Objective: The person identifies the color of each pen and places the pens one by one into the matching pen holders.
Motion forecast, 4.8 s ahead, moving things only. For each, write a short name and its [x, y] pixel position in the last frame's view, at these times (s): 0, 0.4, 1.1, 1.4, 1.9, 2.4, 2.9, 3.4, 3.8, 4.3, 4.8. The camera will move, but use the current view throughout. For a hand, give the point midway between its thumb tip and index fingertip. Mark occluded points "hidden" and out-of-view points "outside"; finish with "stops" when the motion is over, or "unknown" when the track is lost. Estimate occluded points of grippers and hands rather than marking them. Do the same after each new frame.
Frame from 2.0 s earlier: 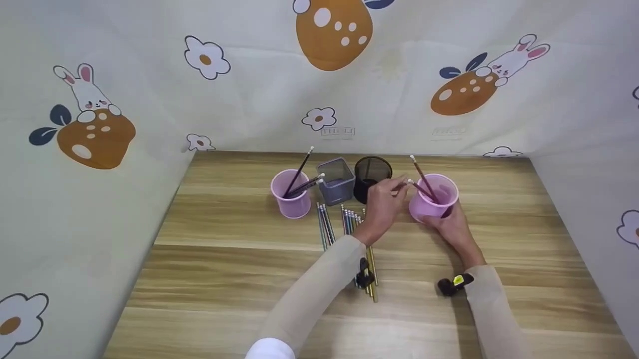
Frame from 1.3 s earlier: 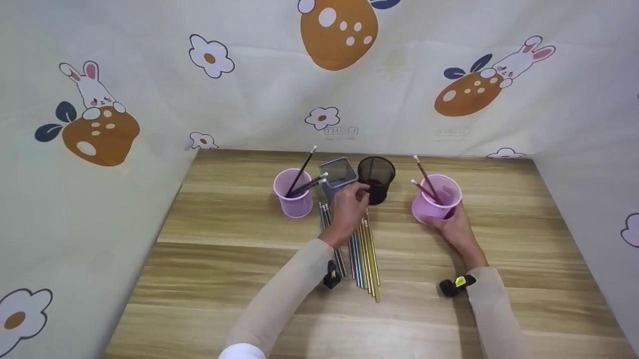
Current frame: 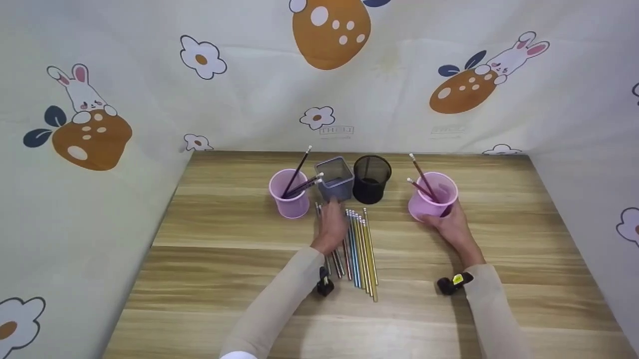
red pencil with white eraser: [346, 251] [346, 251] [379, 215] [383, 201] [395, 181] [413, 186] [421, 190] [424, 192] [424, 190] stops
left hand: [337, 214] [342, 210] [363, 187] [364, 177] [371, 169] [389, 176] [403, 185] [408, 187] [409, 191] [406, 189] [405, 186]

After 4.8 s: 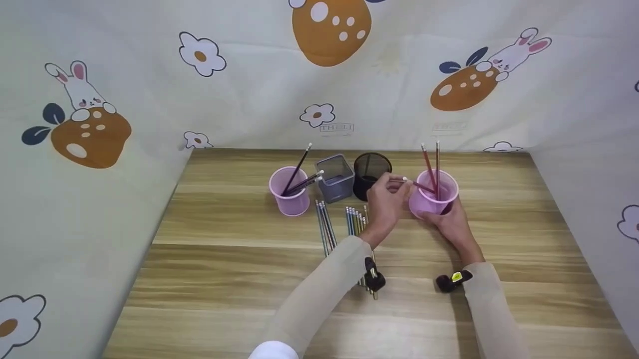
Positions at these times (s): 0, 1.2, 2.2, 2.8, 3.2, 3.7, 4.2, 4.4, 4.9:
red pencil with white eraser: [327, 229] [327, 229] [332, 244] [327, 241] [339, 236] [365, 235] [376, 214] [383, 203] [399, 189]
left hand: [405, 184] [357, 203] [322, 227] [324, 224] [341, 218] [364, 211] [372, 190] [377, 182] [380, 168]

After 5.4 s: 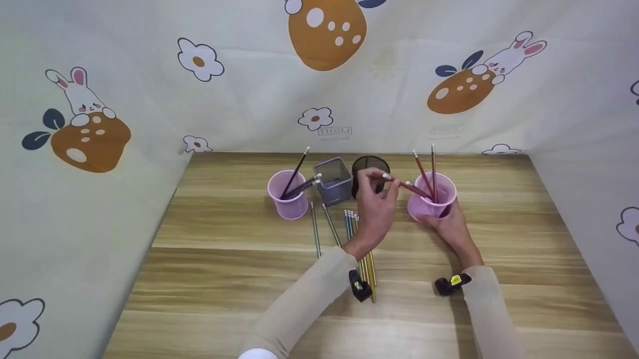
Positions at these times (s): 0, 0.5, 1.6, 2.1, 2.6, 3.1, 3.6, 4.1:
red pencil with white eraser: [409, 187] [418, 187] [420, 189] stops
left hand: [389, 180] [407, 181] [406, 188] [389, 202] [372, 207] [354, 213] [331, 222] [310, 227]
right hand: [425, 205] [425, 205] [425, 204] [425, 205] [425, 205] [425, 209] [420, 227] [392, 214]

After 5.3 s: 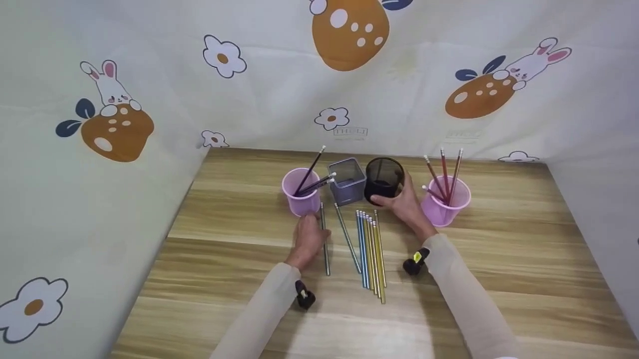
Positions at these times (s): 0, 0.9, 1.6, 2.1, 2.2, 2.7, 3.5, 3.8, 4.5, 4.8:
green pencil with white eraser: [324, 239] [324, 240] [351, 223] [363, 184] [361, 176] [365, 158] [372, 172] stops
left hand: [320, 229] [322, 234] [349, 200] [354, 157] [349, 150] [343, 137] [359, 157] [361, 158] [356, 159] [368, 176]

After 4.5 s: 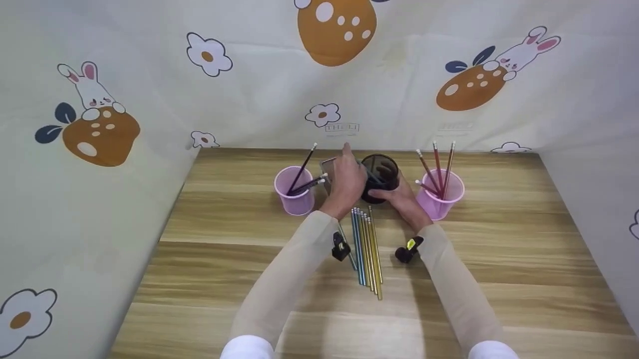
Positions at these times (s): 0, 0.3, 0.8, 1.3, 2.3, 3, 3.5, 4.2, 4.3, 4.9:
green pencil with white eraser: [347, 249] [347, 249] [347, 249] [344, 237] [335, 240] [350, 223] [364, 189] [355, 164] [354, 161] [362, 170]
left hand: [348, 155] [360, 172] [349, 202] [335, 217] [331, 217] [351, 193] [352, 162] [331, 146] [330, 145] [337, 155]

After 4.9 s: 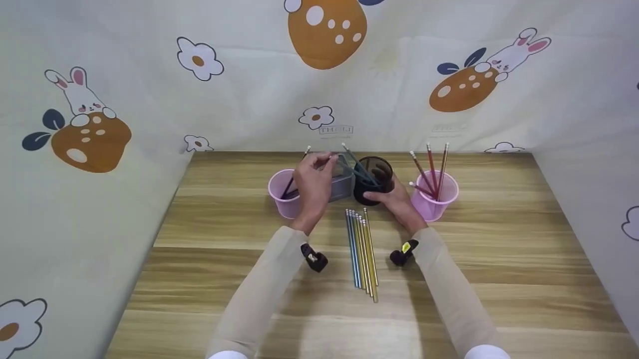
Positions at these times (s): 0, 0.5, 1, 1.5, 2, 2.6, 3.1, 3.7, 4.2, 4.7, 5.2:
blue pencil with white eraser: [351, 248] [351, 248] [351, 248] [351, 248] [351, 248] [349, 248] [339, 251] [347, 247] [359, 218] [349, 181] [348, 169]
left hand: [331, 158] [345, 170] [345, 176] [345, 195] [337, 215] [340, 223] [333, 225] [346, 213] [346, 187] [328, 164] [323, 158]

